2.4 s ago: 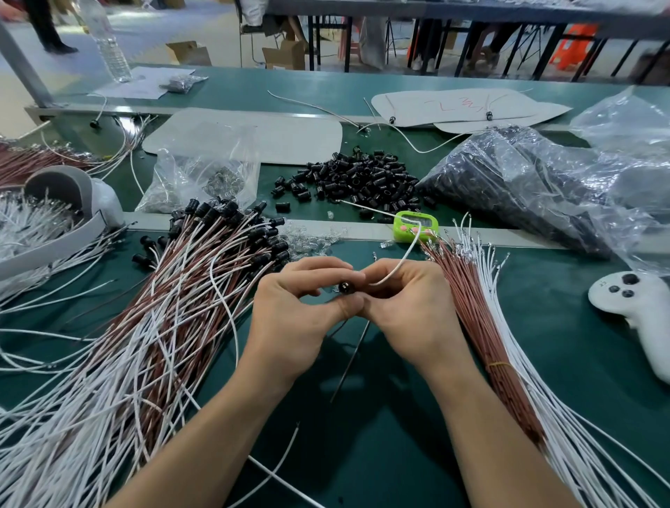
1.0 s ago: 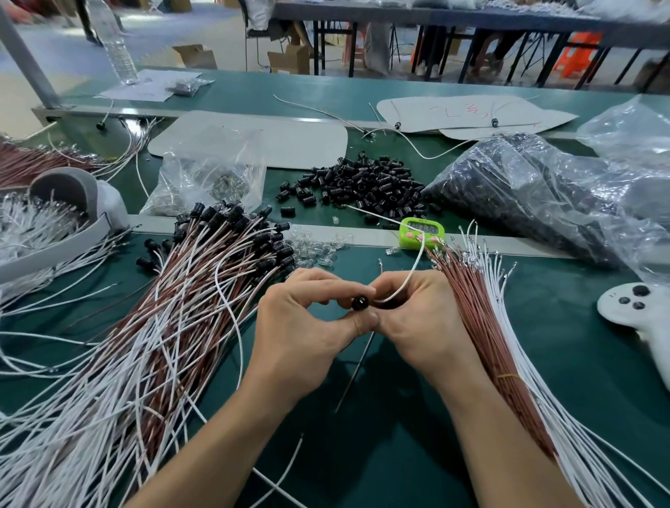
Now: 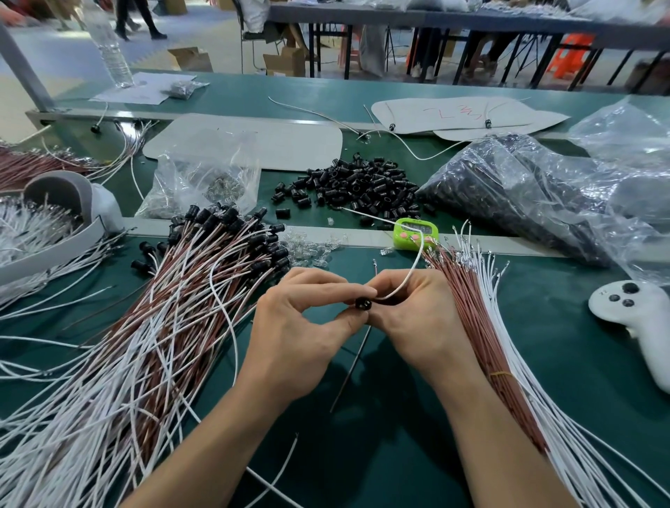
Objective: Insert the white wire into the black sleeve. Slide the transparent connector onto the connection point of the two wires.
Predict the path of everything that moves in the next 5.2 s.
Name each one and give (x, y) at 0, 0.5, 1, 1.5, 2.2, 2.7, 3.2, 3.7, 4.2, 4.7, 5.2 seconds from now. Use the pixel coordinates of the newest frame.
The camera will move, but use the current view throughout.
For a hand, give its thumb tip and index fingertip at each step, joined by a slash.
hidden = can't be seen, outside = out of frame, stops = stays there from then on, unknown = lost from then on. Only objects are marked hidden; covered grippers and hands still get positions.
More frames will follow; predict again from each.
black sleeve: (362, 304) (344, 285) (340, 287) (346, 298) (345, 296) (340, 282) (341, 285) (325, 276) (332, 307) (332, 304) (331, 301)
white wire: (421, 243) (430, 240) (435, 237) (426, 232) (423, 221) (419, 223) (412, 229) (421, 227) (420, 228) (415, 230) (414, 224)
left hand: (370, 310)/(376, 286) (350, 297)/(358, 280) (343, 297)/(348, 286) (348, 307)/(352, 291) (347, 306)/(357, 289) (344, 295)/(351, 282) (346, 300)/(350, 286) (336, 287)/(334, 273) (362, 315)/(352, 285) (340, 292)/(349, 301) (327, 288)/(333, 319)
right hand: (346, 309)/(351, 303) (363, 296)/(353, 282) (374, 267)/(364, 269) (365, 275)/(364, 271) (371, 275)/(369, 264) (362, 285)/(363, 276) (352, 296)/(356, 290) (362, 294)/(367, 286) (362, 299)/(368, 289) (355, 297)/(364, 289) (348, 296)/(354, 288)

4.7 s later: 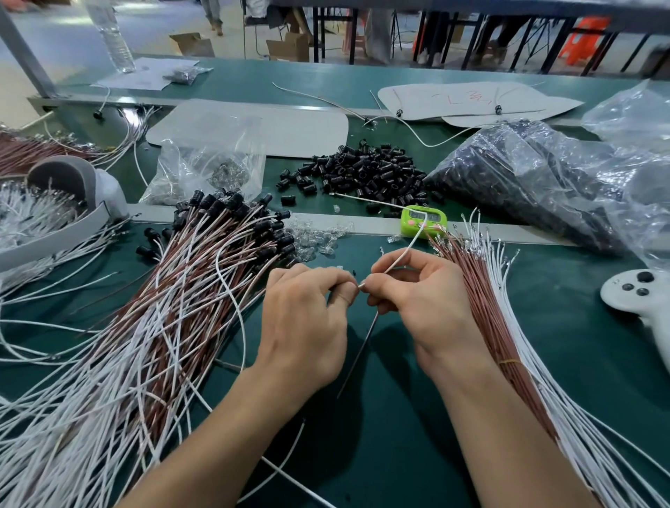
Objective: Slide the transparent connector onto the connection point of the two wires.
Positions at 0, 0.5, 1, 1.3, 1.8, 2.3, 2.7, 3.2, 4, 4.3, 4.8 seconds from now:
black sleeve: (339, 291) (338, 288) (337, 285) (349, 280) (357, 287) (360, 286) (360, 287) (359, 286) (341, 257) (336, 263) (336, 267)
white wire: (425, 216) (425, 209) (437, 211) (438, 210) (432, 211) (429, 213) (435, 212) (438, 211) (399, 221) (404, 220) (382, 208)
brown wire: hidden hidden hidden hidden hidden hidden hidden hidden (341, 342) (323, 374) (326, 373)
left hand: (347, 279)/(356, 289) (334, 275)/(340, 307) (344, 279)/(338, 279) (348, 290)/(357, 285) (355, 295)/(365, 289) (358, 294)/(364, 286) (358, 294)/(367, 289) (358, 293)/(364, 284) (344, 271)/(339, 259) (345, 275)/(348, 260) (344, 282)/(354, 275)
right hand: (363, 285)/(372, 276) (356, 283)/(363, 274) (376, 272)/(379, 260) (376, 271)/(378, 259) (374, 274)/(375, 261) (372, 277)/(373, 273) (381, 274)/(383, 271) (382, 275)/(383, 258) (340, 291)/(343, 313) (348, 293)/(349, 306) (349, 302)/(360, 316)

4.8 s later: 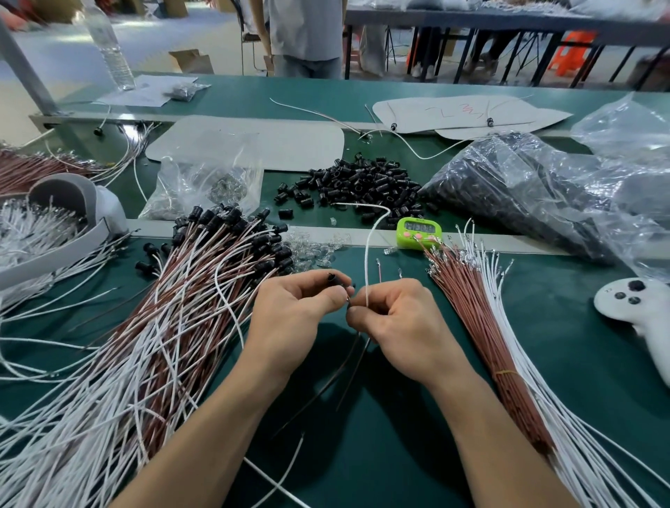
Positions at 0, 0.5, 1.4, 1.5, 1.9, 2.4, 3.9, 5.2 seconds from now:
black sleeve: (333, 280) (355, 298) (343, 293) (342, 292) (344, 294) (334, 281) (338, 288) (344, 306)
white wire: (377, 221) (405, 236) (434, 246) (433, 247) (432, 250) (422, 229) (422, 234) (389, 214)
brown wire: (325, 385) (331, 381) (298, 402) (297, 403) (293, 402) (299, 391) (294, 401) (274, 452)
left hand: (341, 294)/(351, 287) (363, 311)/(367, 284) (351, 303)/(355, 279) (351, 301)/(354, 279) (355, 303)/(354, 281) (344, 290)/(342, 274) (347, 297)/(349, 285) (349, 313)/(355, 293)
right hand: (346, 314)/(358, 328) (353, 304)/(348, 305) (368, 276)/(360, 276) (363, 278)/(357, 278) (362, 280)/(354, 282) (380, 277)/(367, 283) (387, 269)/(367, 287) (368, 291)/(374, 295)

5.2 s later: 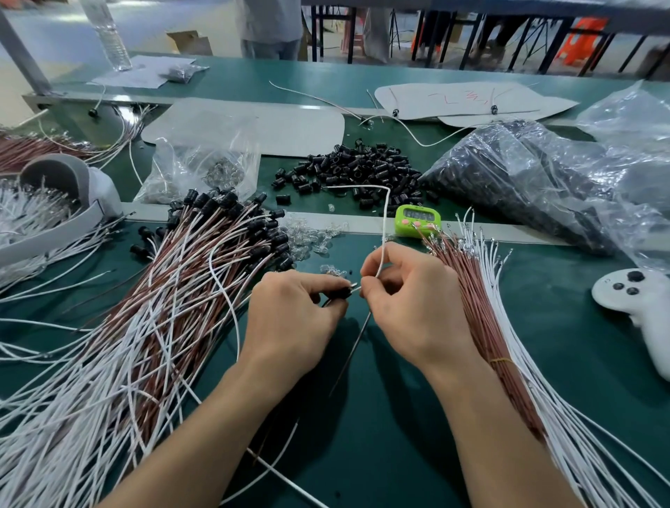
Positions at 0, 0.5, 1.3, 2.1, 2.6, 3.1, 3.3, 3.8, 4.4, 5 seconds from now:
black sleeve: (340, 292) (340, 289) (346, 289) (343, 284) (348, 282) (348, 279) (347, 282) (349, 286) (360, 282) (352, 281)
white wire: (387, 199) (404, 222) (406, 220) (395, 221) (409, 218) (413, 227) (411, 226) (411, 227) (423, 230) (420, 233)
brown wire: (267, 435) (269, 420) (273, 395) hidden hidden hidden hidden hidden hidden hidden
left hand: (345, 299)/(352, 280) (351, 291)/(353, 267) (359, 298)/(358, 279) (344, 293)/(356, 277) (349, 294)/(342, 255) (341, 285)/(347, 272) (336, 281)/(347, 278) (352, 298)/(354, 283) (350, 281)/(365, 287) (345, 282)/(356, 280)
right hand: (364, 278)/(370, 282) (358, 276)/(364, 288) (363, 273)/(364, 287) (350, 279)/(353, 292) (360, 274)/(361, 288) (358, 276)/(364, 286) (369, 273)/(372, 274) (358, 276)/(366, 280) (370, 274)/(370, 266) (359, 280)/(364, 284)

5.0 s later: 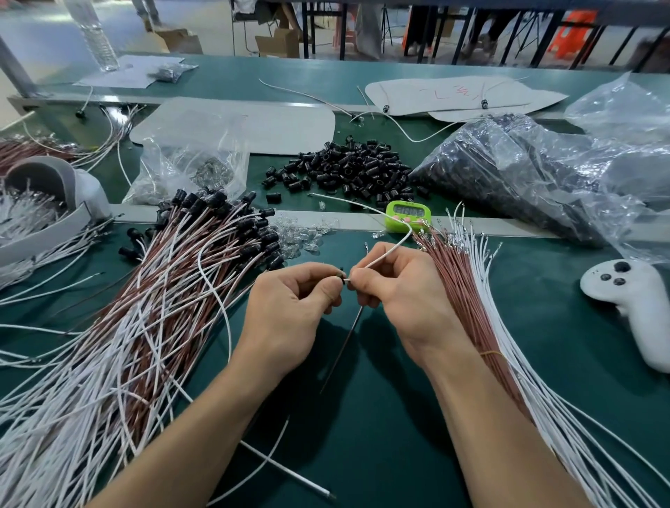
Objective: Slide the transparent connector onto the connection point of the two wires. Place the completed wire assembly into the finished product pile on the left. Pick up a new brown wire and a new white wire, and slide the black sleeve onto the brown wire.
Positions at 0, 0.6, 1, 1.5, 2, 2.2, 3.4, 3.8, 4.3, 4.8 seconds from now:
black sleeve: (342, 278) (343, 278) (340, 270) (342, 276) (330, 272) (319, 259) (323, 264) (328, 266) (353, 280) (312, 252)
white wire: (409, 228) (403, 228) (406, 226) (402, 219) (422, 218) (419, 216) (351, 221) stops
white wire: hidden hidden hidden hidden hidden hidden hidden (516, 296) (377, 214) (393, 304)
brown wire: hidden (254, 424) (319, 286) (324, 292) (252, 432) hidden hidden hidden (305, 386) (297, 365)
left hand: (336, 279)/(346, 277) (336, 284)/(348, 280) (349, 287)/(333, 248) (345, 291)/(344, 270) (334, 282)/(331, 263) (321, 270)/(317, 256) (321, 273)/(323, 267) (327, 275)/(331, 268) (358, 289)/(379, 283) (315, 257)/(327, 252)
right hand: (350, 277)/(354, 281) (343, 278)/(351, 282) (348, 264)/(357, 267) (346, 269)/(348, 269) (384, 242)/(382, 244) (372, 250)/(376, 251) (500, 291)/(500, 303) (510, 231)/(493, 247) (373, 174)/(367, 180) (335, 245)/(364, 286)

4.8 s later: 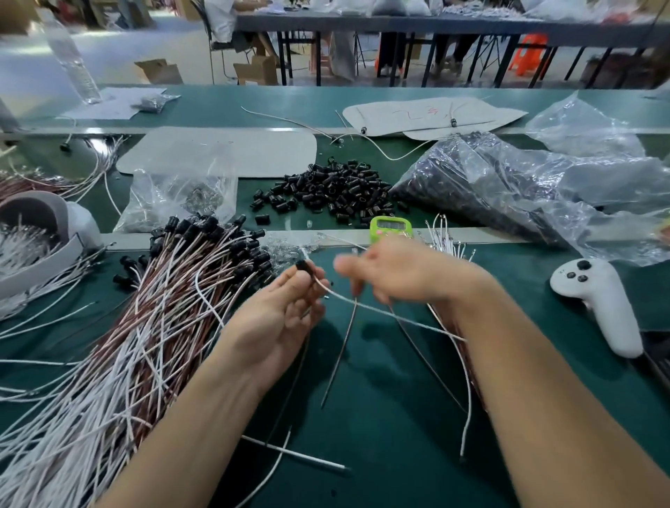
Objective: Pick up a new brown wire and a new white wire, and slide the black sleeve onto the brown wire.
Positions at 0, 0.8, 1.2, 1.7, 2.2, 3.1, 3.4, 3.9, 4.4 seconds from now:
black sleeve: (304, 268) (311, 274) (314, 282) (320, 280) (318, 281) (325, 287) (324, 288) (328, 290) (332, 292)
white wire: (382, 312) (343, 161) (355, 180) (369, 209) (398, 212) (394, 192) (393, 192) (404, 230) (407, 231)
brown wire: (296, 377) (288, 378) (281, 397) hidden hidden hidden hidden hidden hidden
left hand: (307, 273)/(317, 268) (312, 284)/(316, 273) (318, 293)/(321, 280) (321, 291)/(324, 280) (318, 293)/(326, 279) (330, 297)/(335, 276) (326, 297)/(333, 280) (327, 297)/(336, 283) (332, 295)/(343, 285)
right hand: (325, 261)/(354, 297) (363, 238)/(360, 255) (356, 266)/(350, 268) (331, 282)/(330, 283) (349, 258)/(349, 258) (342, 269)/(346, 274) (343, 271)/(346, 277) (334, 280)/(338, 282) (350, 272)/(358, 277)

